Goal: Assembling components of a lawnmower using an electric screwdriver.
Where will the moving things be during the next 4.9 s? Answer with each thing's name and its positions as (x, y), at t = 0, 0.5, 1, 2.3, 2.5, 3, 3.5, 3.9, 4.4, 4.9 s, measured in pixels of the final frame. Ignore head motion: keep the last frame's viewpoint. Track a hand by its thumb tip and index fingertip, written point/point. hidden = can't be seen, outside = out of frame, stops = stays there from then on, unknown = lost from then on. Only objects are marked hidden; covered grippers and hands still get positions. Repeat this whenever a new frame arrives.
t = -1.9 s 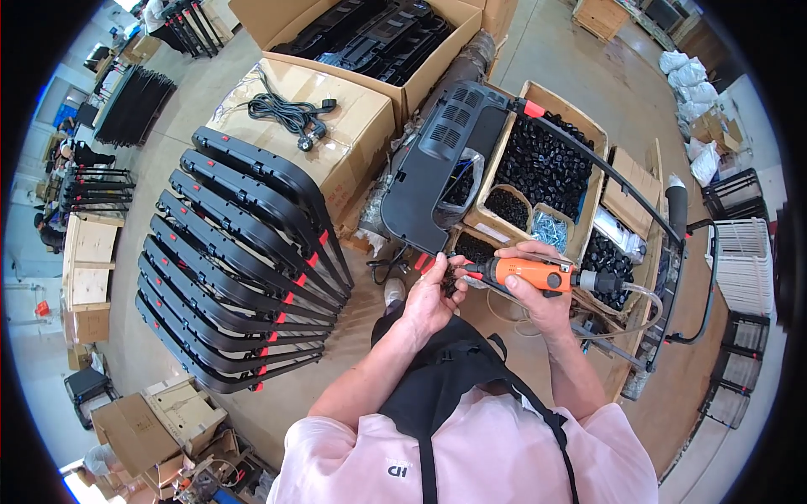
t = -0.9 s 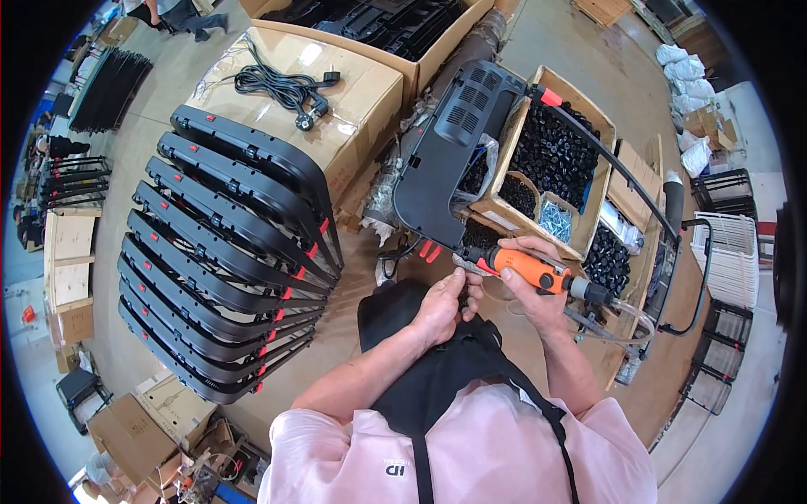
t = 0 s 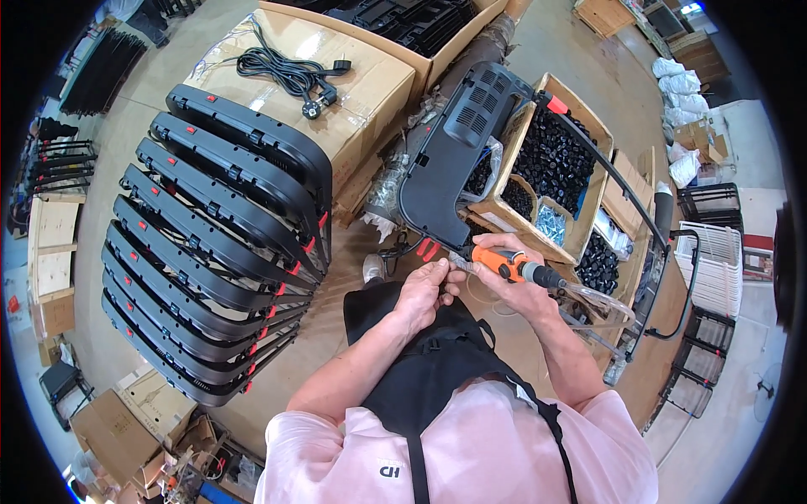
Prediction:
orange power screwdriver: (504, 262) (515, 266) (509, 257) (491, 233) (496, 211) (491, 187) (456, 171) (456, 171) (490, 157) (602, 129)
handful of small black screws: (443, 287) (441, 264) (439, 262) (420, 253) (420, 235) (426, 220) hidden hidden hidden (521, 148)
left hand: (443, 261)/(454, 269) (434, 237)/(444, 244) (431, 235)/(443, 238) (417, 224)/(429, 230) (416, 205)/(430, 209) (421, 191)/(436, 193) (426, 201)/(441, 199) (414, 204)/(427, 205) (411, 181)/(425, 185) (519, 120)/(531, 129)
right hand: (479, 268)/(483, 245) (486, 271)/(496, 237) (481, 265)/(492, 229) (459, 239)/(468, 206) (467, 222)/(478, 185) (462, 196)/(471, 162) (430, 179)/(432, 156) (428, 180)/(430, 159) (455, 166)/(460, 135) (580, 129)/(588, 107)

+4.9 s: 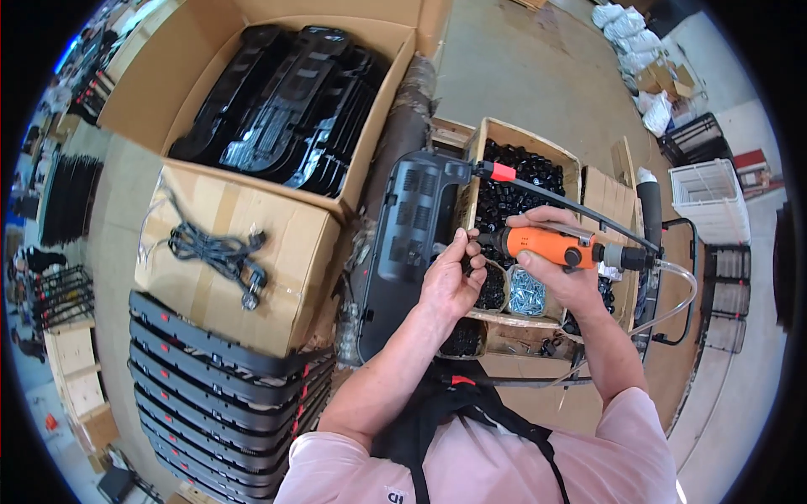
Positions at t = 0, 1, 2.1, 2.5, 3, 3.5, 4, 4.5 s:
orange power screwdriver: (551, 247) (510, 143) (524, 142) (500, 125) (473, 123) (474, 122) (484, 142) (445, 144)
handful of small black screws: (467, 263) hidden (460, 190) (463, 193) (451, 195) (440, 197) (429, 199) (435, 206)
left hand: (458, 229)/(474, 233) (466, 201)/(471, 204) (445, 167)/(456, 167) (441, 168)/(460, 173) (451, 200)/(465, 199) (437, 192)/(449, 197) (412, 178)/(424, 176) (419, 191)/(432, 190)
right hand: (522, 258)/(531, 215) (492, 157)/(492, 143) (499, 152)/(497, 125) (474, 137)/(475, 111) (453, 142)/(453, 125) (451, 138)/(453, 123) (460, 158)/(456, 127) (422, 162)/(421, 130)

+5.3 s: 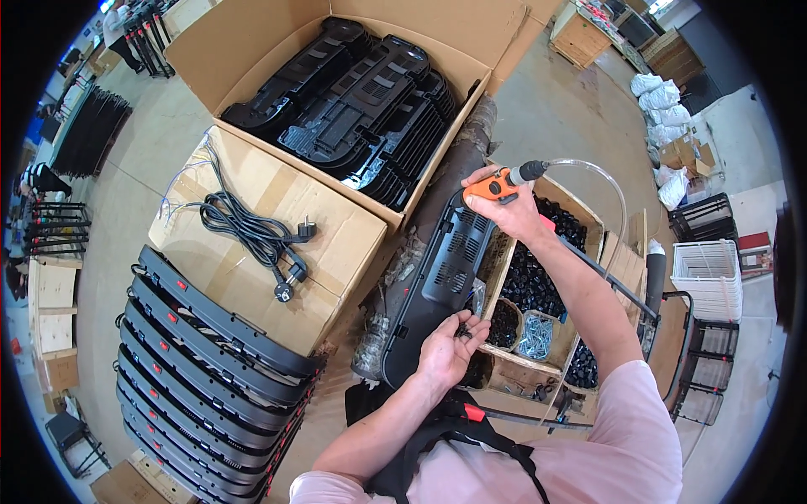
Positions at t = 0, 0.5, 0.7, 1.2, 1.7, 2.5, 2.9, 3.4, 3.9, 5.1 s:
orange power screwdriver: (494, 186) (560, 211) (619, 311) (614, 348) (584, 311) (566, 298) stops
handful of small black screws: (463, 331) (450, 349) (467, 370) hidden hidden hidden hidden hidden hidden hidden
small black plastic clips: hidden hidden hidden hidden hidden (511, 326) (503, 343) (488, 355) (498, 357) (425, 357)
left hand: (453, 315)/(468, 314) (452, 333)/(465, 333) (481, 356)/(484, 360) (517, 323)/(511, 317) (502, 284)/(502, 276) (511, 320)/(512, 320) (500, 340)/(502, 339) (484, 352)/(486, 352) (490, 354)/(493, 353) (399, 374)/(411, 371)
right hand: (470, 201)/(473, 183) (528, 218)/(537, 191) (595, 307)/(608, 278) (602, 344)/(611, 329) (571, 306)/(576, 295) (530, 336)/(528, 333) (537, 332)/(532, 326) (532, 326)/(531, 325) (518, 357)/(515, 353) (407, 335)/(409, 322)

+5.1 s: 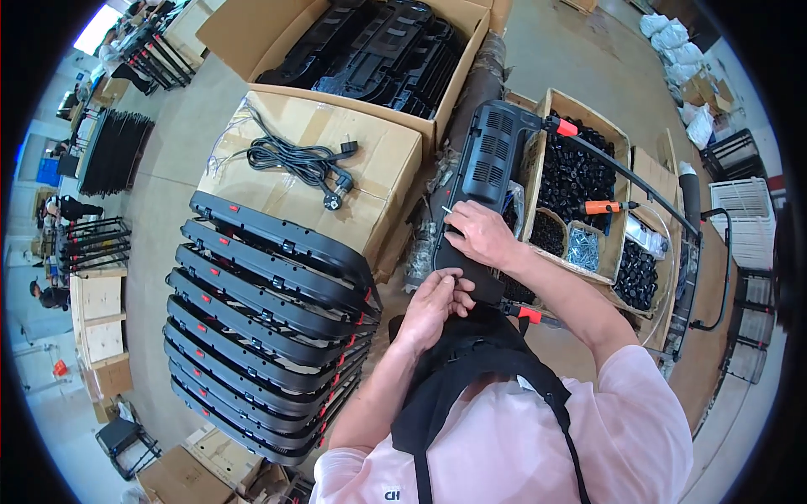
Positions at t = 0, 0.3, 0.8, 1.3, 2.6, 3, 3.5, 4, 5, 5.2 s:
orange power screwdriver: (601, 208) (601, 208) (601, 208) (601, 208) (601, 208) (601, 208) (601, 208) (593, 204) (630, 193) (622, 171)
small black plastic clips: (473, 257) (450, 257) (490, 236) hidden hidden hidden hidden hidden hidden hidden
handful of small black screws: hidden hidden hidden hidden hidden hidden hidden (548, 239) (538, 212) (528, 193)
left hand: (449, 273)/(461, 272) (447, 259)/(456, 254) (482, 232)/(493, 236) (477, 198)/(496, 207) (573, 220)/(573, 229) (543, 211)/(542, 221) (534, 216)/(541, 220) (553, 224)/(554, 226) (544, 189)/(552, 195) (522, 166)/(534, 170)
right hand: (452, 236)/(452, 222) (469, 225)/(463, 216) (499, 230)/(495, 225) (490, 170)/(488, 157) (554, 238)/(550, 231) (547, 240)/(546, 238) (564, 223)/(562, 218) (580, 204)/(587, 204) (613, 188)/(620, 172) (603, 171)/(611, 152)

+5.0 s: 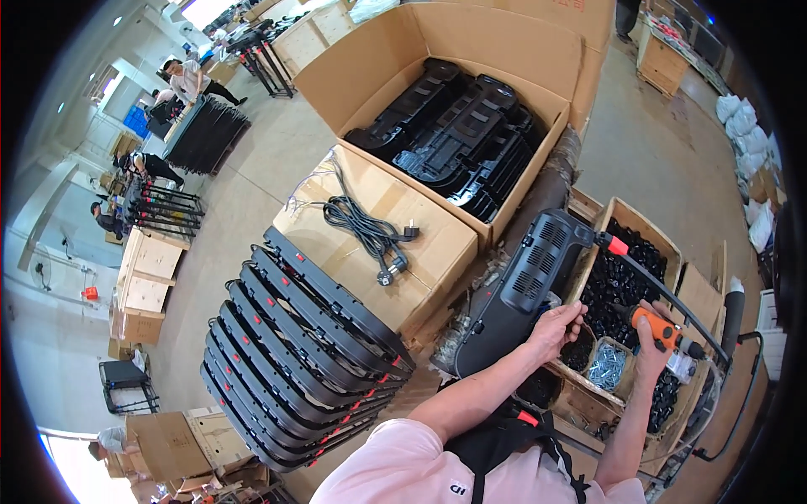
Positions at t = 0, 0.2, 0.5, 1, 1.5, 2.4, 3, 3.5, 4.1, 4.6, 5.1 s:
orange power screwdriver: (656, 328) (645, 310) (616, 285) (601, 267) (570, 223) (562, 222) (575, 265) (564, 238) (545, 228) (536, 339) (525, 359)
handful of small black screws: (569, 328) (563, 308) (550, 284) (550, 281) (544, 288) (533, 299) (533, 289) (544, 315) (517, 334) (494, 350) (492, 353)
left hand: (580, 306)/(587, 313) (565, 281)/(575, 287) (544, 260)/(556, 264) (543, 256)/(557, 258) (560, 290)/(571, 292) (528, 270)/(539, 274) (527, 264)/(538, 263) (537, 291)/(550, 292) (517, 332)/(531, 339) (484, 323)/(497, 331) (485, 327)/(498, 334)
right hand: (642, 319)/(656, 302) (631, 307)/(646, 285) (601, 286)/(619, 264) (589, 273)/(607, 249) (561, 228)/(574, 207) (550, 227)/(561, 204) (565, 270)/(579, 244) (553, 243)/(566, 220) (536, 238)/(542, 224) (535, 341)/(546, 306) (524, 358)/(536, 324)

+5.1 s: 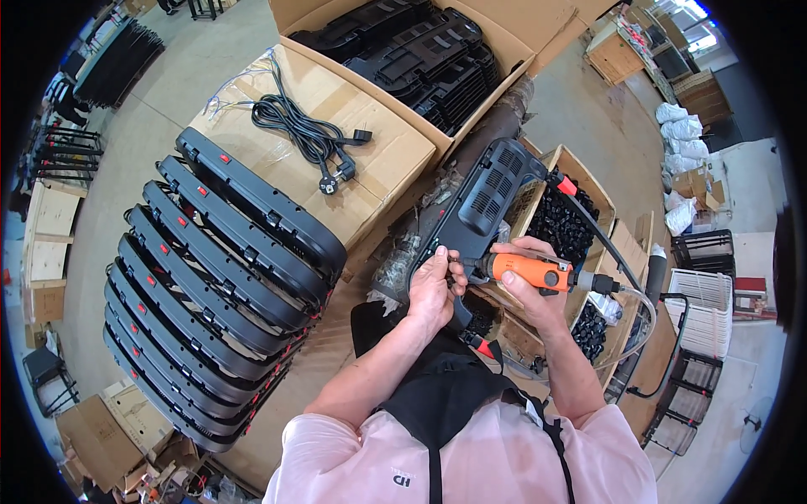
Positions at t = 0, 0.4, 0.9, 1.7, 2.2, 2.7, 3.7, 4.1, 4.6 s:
orange power screwdriver: (532, 271) (517, 261) (501, 243) (527, 268) (519, 278) (492, 268) (473, 263) (592, 379) (516, 408)
handful of small black screws: (449, 277) (452, 280) (446, 285) (437, 293) (439, 289) (439, 283) (481, 278) (497, 277) hidden
left hand: (441, 247)/(454, 256) (442, 253)/(457, 257) (460, 278)/(469, 286) (435, 267)/(448, 268) (434, 262)/(446, 265) (430, 260)/(441, 257) (455, 282)/(469, 281) (495, 260)/(510, 264) (508, 350)/(496, 342)
right hand: (507, 276)/(517, 242) (492, 269)/(500, 234) (475, 247)/(483, 217) (501, 274)/(511, 238) (495, 288)/(503, 250) (466, 272)/(475, 241) (455, 272)/(459, 245) (582, 375)/(599, 357) (520, 403)/(517, 399)

